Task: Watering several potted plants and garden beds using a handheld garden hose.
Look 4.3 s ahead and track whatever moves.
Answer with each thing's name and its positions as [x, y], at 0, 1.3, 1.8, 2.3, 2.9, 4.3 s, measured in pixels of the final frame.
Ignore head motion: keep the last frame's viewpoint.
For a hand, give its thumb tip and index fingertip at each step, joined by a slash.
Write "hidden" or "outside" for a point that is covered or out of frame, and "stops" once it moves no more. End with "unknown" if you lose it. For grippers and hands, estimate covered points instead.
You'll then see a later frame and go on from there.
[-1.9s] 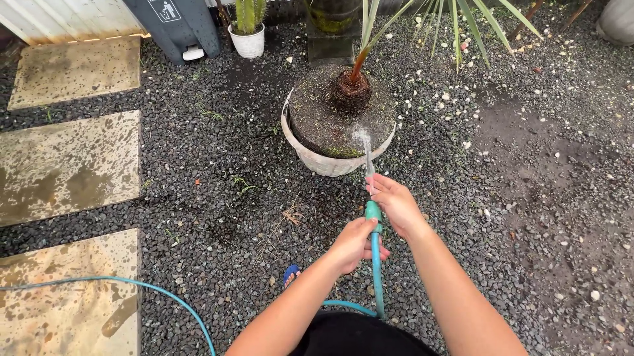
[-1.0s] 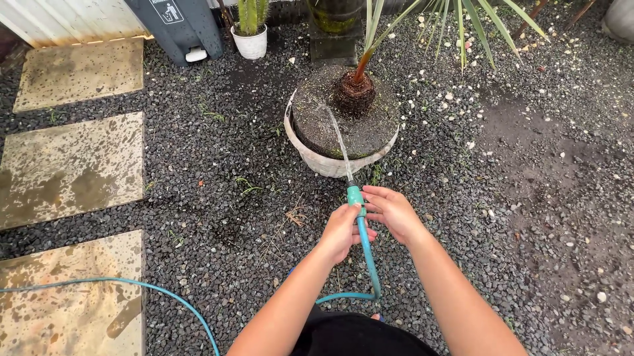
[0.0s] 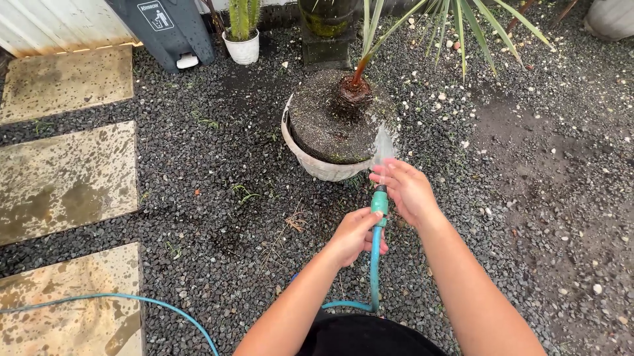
blue garden hose with green nozzle: [376, 235] [324, 213] [338, 209] [401, 217] [528, 225] [547, 150]
left hand: [381, 214]/[387, 216] [325, 190]/[336, 193] [341, 186]/[350, 189] [406, 196]/[409, 198] [521, 205]/[515, 203] [540, 134]/[534, 139]
right hand: [391, 166]/[386, 161] [338, 185]/[330, 184] [346, 178]/[341, 175] [404, 184]/[395, 181] [525, 196]/[506, 183] [516, 89]/[493, 91]

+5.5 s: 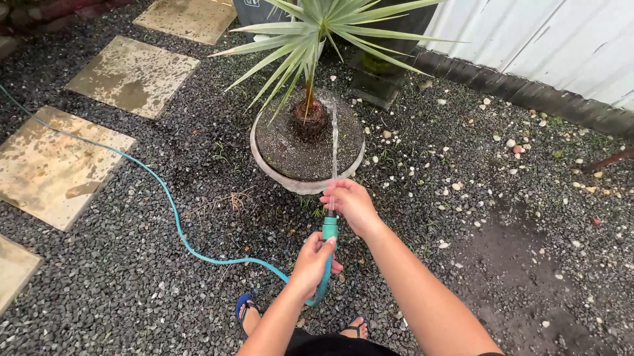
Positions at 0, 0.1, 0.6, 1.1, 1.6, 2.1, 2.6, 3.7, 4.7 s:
blue garden hose with green nozzle: [329, 252] [317, 252] [237, 228] [223, 199] [231, 146] [197, 145] [141, 127] [187, 90] [156, 61]
left hand: [332, 240]/[335, 242] [322, 239]/[326, 242] [240, 211]/[252, 216] [228, 179]/[239, 188] [220, 161]/[227, 177] [179, 156]/[176, 171] [115, 134]/[108, 150] [161, 85]/[148, 92] [130, 57]/[119, 60]
right hand: [328, 189]/[327, 185] [318, 186]/[317, 184] [266, 172]/[262, 175] [223, 158]/[224, 164] [244, 107]/[244, 111] [221, 116]/[221, 120] [176, 106]/[173, 108] [223, 88]/[222, 89] [193, 61]/[192, 62]

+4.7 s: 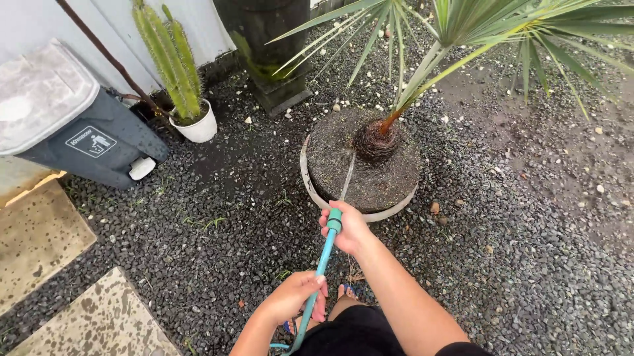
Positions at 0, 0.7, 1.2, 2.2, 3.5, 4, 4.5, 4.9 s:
blue garden hose with green nozzle: [328, 247] [378, 234] [387, 236] [328, 238] [357, 254] [328, 260] [261, 260] [211, 255]
left hand: [325, 277]/[325, 294] [379, 264]/[379, 278] [387, 265]/[385, 280] [323, 272]/[323, 284] [346, 276]/[342, 293] [316, 282]/[312, 299] [252, 289]/[250, 308] [194, 254]/[208, 270]
right hand: [330, 204]/[330, 207] [375, 193]/[377, 196] [386, 195]/[386, 200] [330, 189]/[335, 190] [363, 218]/[365, 220] [337, 222]/[340, 225] [264, 217]/[271, 217] [187, 216]/[193, 211]

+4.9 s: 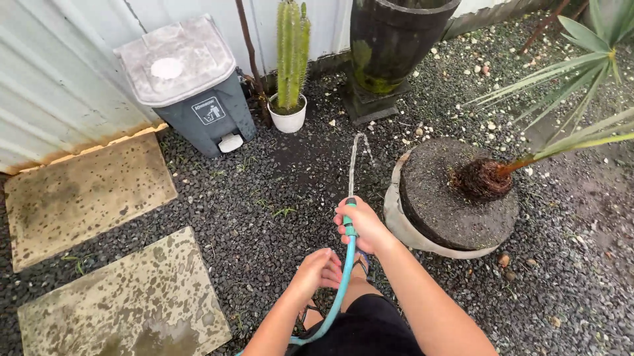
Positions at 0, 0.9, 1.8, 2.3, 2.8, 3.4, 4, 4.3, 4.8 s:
blue garden hose with green nozzle: [351, 253] [344, 141] [292, 107] [287, 95] [290, 81] [278, 94] [273, 98] [275, 99] [270, 105]
left hand: [331, 247]/[340, 265] [305, 106]/[314, 107] [277, 90]/[284, 104] [282, 97]/[290, 104] [291, 89]/[295, 96] [278, 95]/[284, 100] [273, 99]/[278, 104] [276, 99]/[280, 104] [271, 106]/[276, 111]
right hand: [336, 210]/[341, 207] [319, 106]/[319, 108] [282, 73]/[286, 78] [280, 72]/[284, 76] [295, 57]/[291, 60] [276, 73]/[274, 81] [272, 78]/[268, 86] [275, 79]/[270, 87] [268, 86]/[263, 94]

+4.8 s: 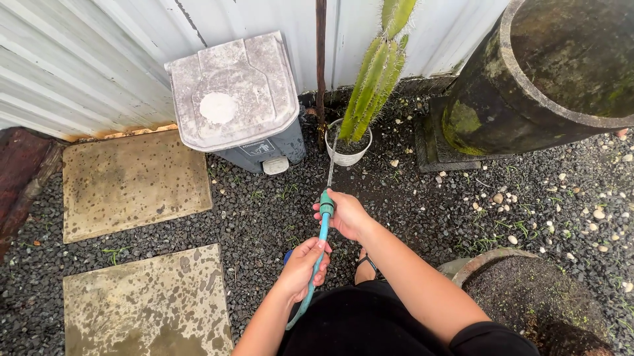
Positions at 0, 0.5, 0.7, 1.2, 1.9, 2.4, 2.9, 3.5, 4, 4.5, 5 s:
blue garden hose with green nozzle: [324, 228] [334, 231] [340, 231] [345, 230] [331, 228] [330, 228] [334, 231] [340, 234] [345, 234] [350, 232] [346, 236]
left hand: [324, 241]/[329, 252] [333, 242]/[336, 254] [339, 240]/[341, 254] [344, 240]/[346, 252] [332, 245]/[335, 249] [329, 248]/[334, 249] [334, 250]/[338, 252] [339, 252]/[343, 255] [344, 251]/[348, 256] stops
right hand: [328, 190]/[320, 199] [341, 194]/[333, 203] [350, 195]/[342, 203] [357, 192]/[348, 199] [338, 186]/[330, 193] [333, 187]/[327, 195] [335, 190]/[330, 203] [343, 194]/[338, 206] [352, 197]/[345, 206] [359, 194]/[351, 203] [354, 198]/[347, 206]

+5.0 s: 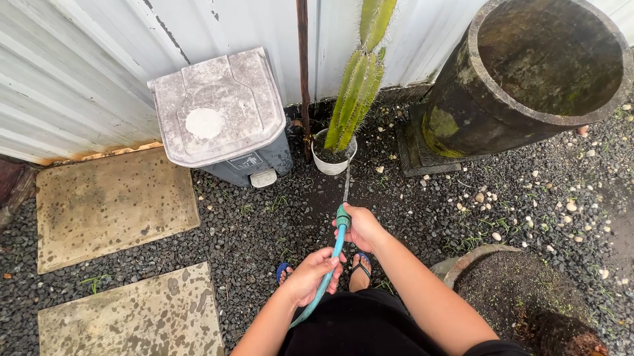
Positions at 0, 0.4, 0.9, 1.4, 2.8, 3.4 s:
blue garden hose with green nozzle: [340, 241] [326, 243] [319, 240] [326, 237] [387, 330] outside
left hand: [339, 259]/[344, 262] [326, 262]/[331, 264] [319, 259]/[326, 259] [324, 256]/[329, 258] [374, 239]/[382, 250] [526, 348]/outside
right hand: [345, 204]/[338, 213] [328, 206]/[323, 216] [318, 200]/[313, 209] [332, 196]/[323, 202] [401, 278]/[388, 263] outside/[457, 351]

